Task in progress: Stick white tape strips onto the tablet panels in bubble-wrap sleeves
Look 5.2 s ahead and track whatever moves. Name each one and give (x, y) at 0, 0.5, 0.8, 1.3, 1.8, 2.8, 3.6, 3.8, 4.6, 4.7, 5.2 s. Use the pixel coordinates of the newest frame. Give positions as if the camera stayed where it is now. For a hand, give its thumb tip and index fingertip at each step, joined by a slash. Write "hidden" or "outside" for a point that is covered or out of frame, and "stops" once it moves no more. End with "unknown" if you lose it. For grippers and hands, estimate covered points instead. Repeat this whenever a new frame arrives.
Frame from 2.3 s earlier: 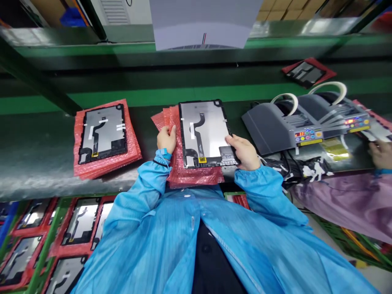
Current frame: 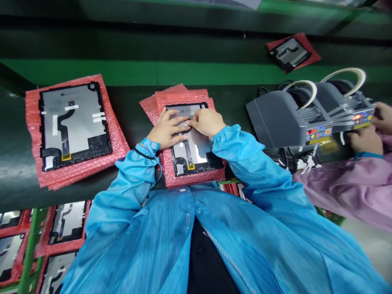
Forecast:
white tape strip: (190, 122) (67, 106) stops
white tape strip: hidden hidden hidden (305, 145) (263, 142) (215, 135) stops
white tape strip: hidden hidden hidden (362, 151) (293, 129) (225, 119) (228, 122) (216, 127) (208, 132) (208, 132) (95, 113)
left hand: (188, 138)/(189, 130) (188, 136)/(188, 125) (194, 134)/(194, 124) (213, 132)/(207, 121) (241, 142)/(232, 135) (207, 133)/(203, 138) (206, 129)/(202, 130) (215, 123)/(208, 127) (205, 129)/(201, 134) (205, 129)/(201, 134) (193, 130)/(193, 124)

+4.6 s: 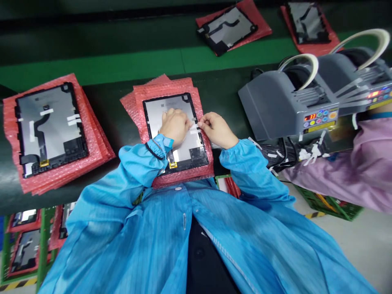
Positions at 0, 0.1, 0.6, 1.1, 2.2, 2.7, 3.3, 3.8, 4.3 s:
tablet panel on red bubble-wrap sleeve: (175, 133) (175, 133) (175, 133) (176, 133) (44, 131) stops
tablet panel on red bubble-wrap sleeve: (228, 29) (228, 29) (228, 29) (228, 29) hidden (186, 21) (179, 127) (178, 134) (178, 134)
white tape strip: (195, 127) (195, 126) (67, 116) stops
left hand: (191, 124)/(186, 129) (191, 124)/(187, 130) (177, 125)/(175, 119) (145, 130)/(143, 127) (57, 155)/(39, 145) (124, 144)/(126, 140) (158, 141)/(148, 124) (157, 150)/(152, 135) (169, 133)/(173, 126)
right hand: (197, 125)/(200, 127) (197, 126)/(201, 127) (195, 122)/(204, 123) (187, 117)/(194, 112) unknown

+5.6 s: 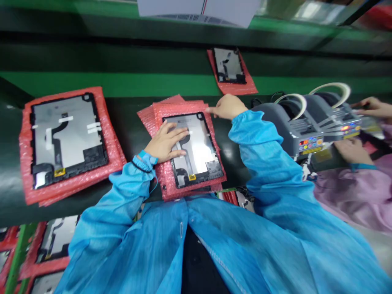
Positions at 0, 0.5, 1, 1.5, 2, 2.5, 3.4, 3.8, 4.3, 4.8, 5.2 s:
tablet panel on red bubble-wrap sleeve: (229, 65) (219, 65) (218, 71) (197, 143) (192, 141) stops
white tape strip: hidden hidden hidden hidden hidden (207, 128) (190, 127) stops
white tape strip: hidden hidden hidden hidden hidden hidden hidden hidden (304, 158) (297, 156) (240, 149)
white tape strip: hidden hidden hidden hidden hidden hidden hidden hidden hidden (321, 157) (269, 137)
left hand: (185, 156)/(189, 135) (184, 156)/(186, 136) (171, 113)/(174, 116) (172, 136)/(166, 134) (164, 130)/(165, 127) (187, 140)/(190, 133) (186, 141)/(190, 134) (186, 138)/(188, 127) (195, 131)/(190, 118) (214, 138)/(204, 130) (237, 151)/(229, 149)
right hand: (203, 111)/(211, 112) (223, 80)/(238, 78) (224, 82)/(224, 83) (222, 157)/(229, 155) (309, 150)/(301, 161) (202, 123)/(211, 131) (187, 127)/(194, 126) (275, 147)/(267, 160) (307, 157)/(300, 163) (306, 152)/(311, 161) (247, 150)/(260, 142)

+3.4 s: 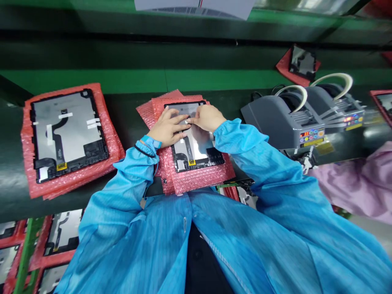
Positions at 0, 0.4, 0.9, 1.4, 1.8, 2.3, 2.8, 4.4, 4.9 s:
white tape strip: hidden hidden (306, 150) (300, 148) (241, 141) (220, 133) (213, 133) stops
white tape strip: hidden hidden hidden (325, 149) (270, 127) (238, 115) (225, 116) (211, 127) (211, 130)
left hand: (187, 134)/(191, 128) (186, 131)/(188, 121) (195, 124)/(190, 112) (214, 130)/(204, 123) (237, 143)/(230, 141) (221, 132)/(212, 137) (209, 131)/(203, 136) (204, 126)/(201, 130) (206, 130)/(201, 126)
right hand: (188, 121)/(194, 120) (277, 139)/(269, 152) (310, 149)/(303, 155) (309, 144)/(314, 153) (248, 141)/(261, 133) (222, 130)/(234, 121) (212, 132)/(224, 121) (210, 126)/(213, 129) (205, 128)/(216, 127)

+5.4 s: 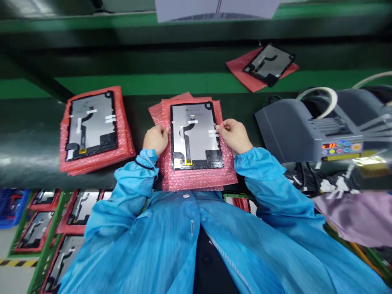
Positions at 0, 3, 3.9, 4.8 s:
tablet panel on red bubble-wrap sleeve: (196, 136) (92, 124) stops
tablet panel on red bubble-wrap sleeve: (269, 65) (201, 119) (191, 144) (191, 144)
left hand: (164, 130)/(163, 135) (173, 134)/(170, 128) (165, 125)/(161, 117) (186, 145)/(191, 136)
right hand: (212, 127)/(220, 130) (219, 122)/(225, 127) (330, 165)/(316, 176) (189, 127)/(191, 130)

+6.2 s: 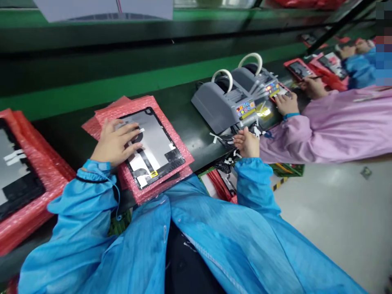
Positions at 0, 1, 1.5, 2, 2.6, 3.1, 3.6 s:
white tape strip: hidden (242, 124) (175, 134) (170, 135) (169, 139) (164, 139) (164, 139)
white tape strip: hidden (261, 118) (183, 114) (174, 117) (170, 122) (167, 129) (166, 128)
left hand: (142, 143)/(143, 131) (180, 139)/(179, 134) (173, 133)/(168, 139) (165, 135)/(162, 141) (165, 138)/(163, 143) (162, 124)/(159, 129) (159, 126)/(157, 132)
right hand: (241, 125)/(239, 133) (242, 121)/(257, 123) (177, 134)/(184, 120) (167, 135)/(177, 121) (168, 140)/(173, 124) (169, 128)/(170, 131) (164, 127)/(170, 131)

